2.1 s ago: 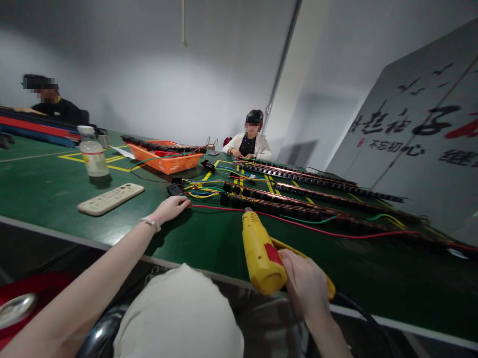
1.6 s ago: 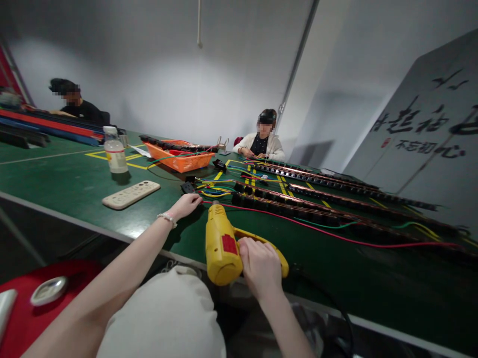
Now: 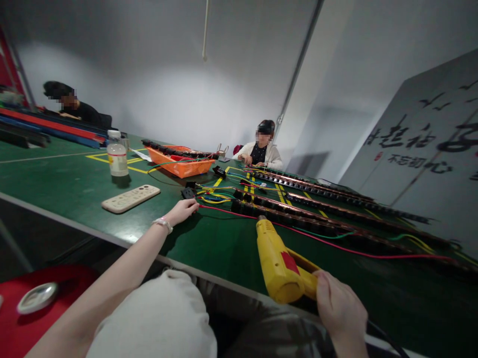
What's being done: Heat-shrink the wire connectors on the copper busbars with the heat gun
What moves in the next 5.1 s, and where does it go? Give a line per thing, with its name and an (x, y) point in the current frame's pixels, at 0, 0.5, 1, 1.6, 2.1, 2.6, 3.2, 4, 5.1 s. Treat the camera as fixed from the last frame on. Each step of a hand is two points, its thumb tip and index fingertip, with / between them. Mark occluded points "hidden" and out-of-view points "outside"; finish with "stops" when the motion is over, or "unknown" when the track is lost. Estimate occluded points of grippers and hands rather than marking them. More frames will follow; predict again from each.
yellow heat gun: (282, 265) (266, 259) (227, 250) (205, 249) (215, 252) (252, 259) (281, 263) (249, 257) (218, 257)
right hand: (322, 276)/(313, 274) (306, 274)/(299, 279) (262, 256)/(258, 264) (239, 254)/(237, 261) (251, 257)/(246, 260) (291, 268)/(284, 267) (321, 278)/(314, 275) (287, 268)/(282, 270) (255, 260)/(250, 263)

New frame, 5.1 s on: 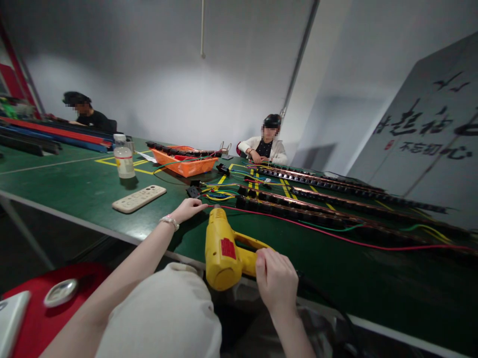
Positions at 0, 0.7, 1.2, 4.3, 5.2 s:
yellow heat gun: (224, 252) (275, 256) (278, 256) (278, 258) (247, 250)
right hand: (261, 254)/(256, 257) (317, 270)/(310, 268) (321, 271)/(314, 271) (318, 271)/(310, 271) (283, 259)/(279, 263)

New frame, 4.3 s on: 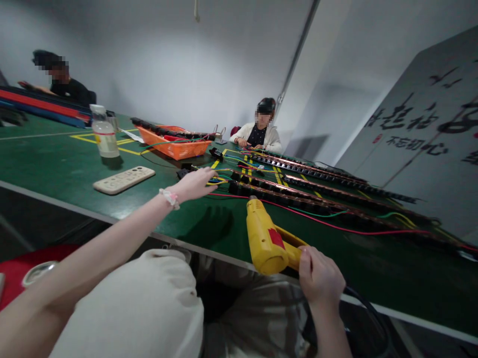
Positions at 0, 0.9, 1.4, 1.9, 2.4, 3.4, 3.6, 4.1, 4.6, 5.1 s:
yellow heat gun: (268, 240) (239, 232) (206, 231) (219, 234) (256, 237) (238, 232) (223, 229) (205, 228) (216, 231) (253, 235)
right hand: (306, 251)/(298, 251) (274, 241)/(270, 245) (242, 233)/(238, 238) (255, 236)/(250, 241) (293, 246)/(287, 246) (273, 241)/(268, 245) (258, 236)/(253, 240) (236, 233)/(235, 238) (251, 234)/(247, 240) (287, 245)/(282, 247)

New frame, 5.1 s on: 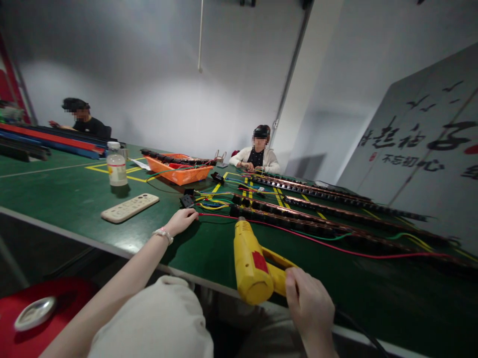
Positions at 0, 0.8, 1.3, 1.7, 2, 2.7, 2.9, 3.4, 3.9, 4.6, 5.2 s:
yellow heat gun: (254, 264) (256, 262) (217, 256) (202, 255) (207, 256) (262, 269) (264, 269) (248, 268) (204, 254) (232, 264) (267, 265)
right hand: (290, 275)/(286, 277) (292, 276)/(290, 280) (251, 262)/(248, 270) (235, 260)/(234, 267) (241, 260)/(240, 269) (305, 281)/(295, 278) (305, 280)/(297, 278) (290, 273)/(286, 276) (241, 257)/(238, 259) (269, 264)/(276, 271) (309, 272)/(307, 271)

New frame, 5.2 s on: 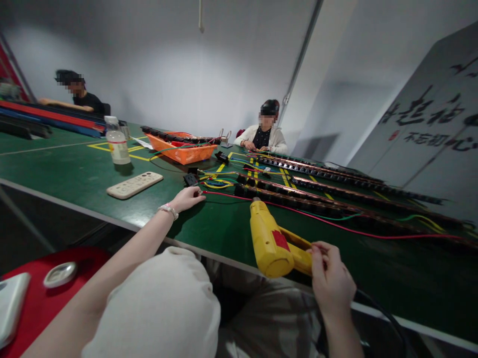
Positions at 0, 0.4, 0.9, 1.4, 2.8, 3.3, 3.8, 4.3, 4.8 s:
yellow heat gun: (272, 242) (254, 237) (210, 231) (220, 232) (247, 236) (214, 231) (211, 230) (240, 239) (266, 240)
right hand: (315, 249)/(313, 248) (280, 253)/(283, 249) (227, 251)/(239, 239) (234, 252)/(248, 239) (260, 257)/(275, 245) (227, 250)/(242, 236) (225, 249)/(240, 235) (255, 258)/(267, 243) (281, 263)/(296, 249)

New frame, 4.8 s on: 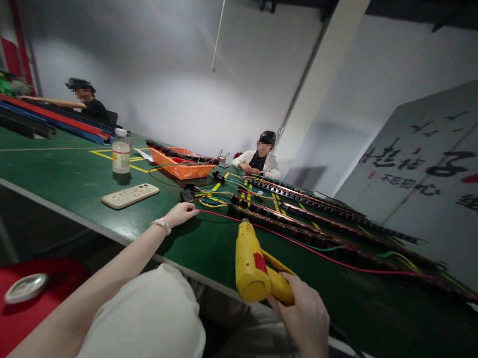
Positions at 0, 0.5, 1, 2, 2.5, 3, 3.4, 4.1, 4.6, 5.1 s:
yellow heat gun: (253, 265) (238, 256) (206, 249) (227, 258) (253, 262) (245, 257) (222, 249) (192, 245) (208, 251) (248, 260)
right hand: (266, 290)/(281, 276) (249, 279)/(265, 269) (217, 269)/(233, 258) (242, 278)/(254, 265) (266, 288)/(281, 276) (257, 283)/(273, 274) (232, 272)/(249, 265) (201, 268)/(220, 257) (219, 272)/(236, 260) (262, 283)/(277, 273)

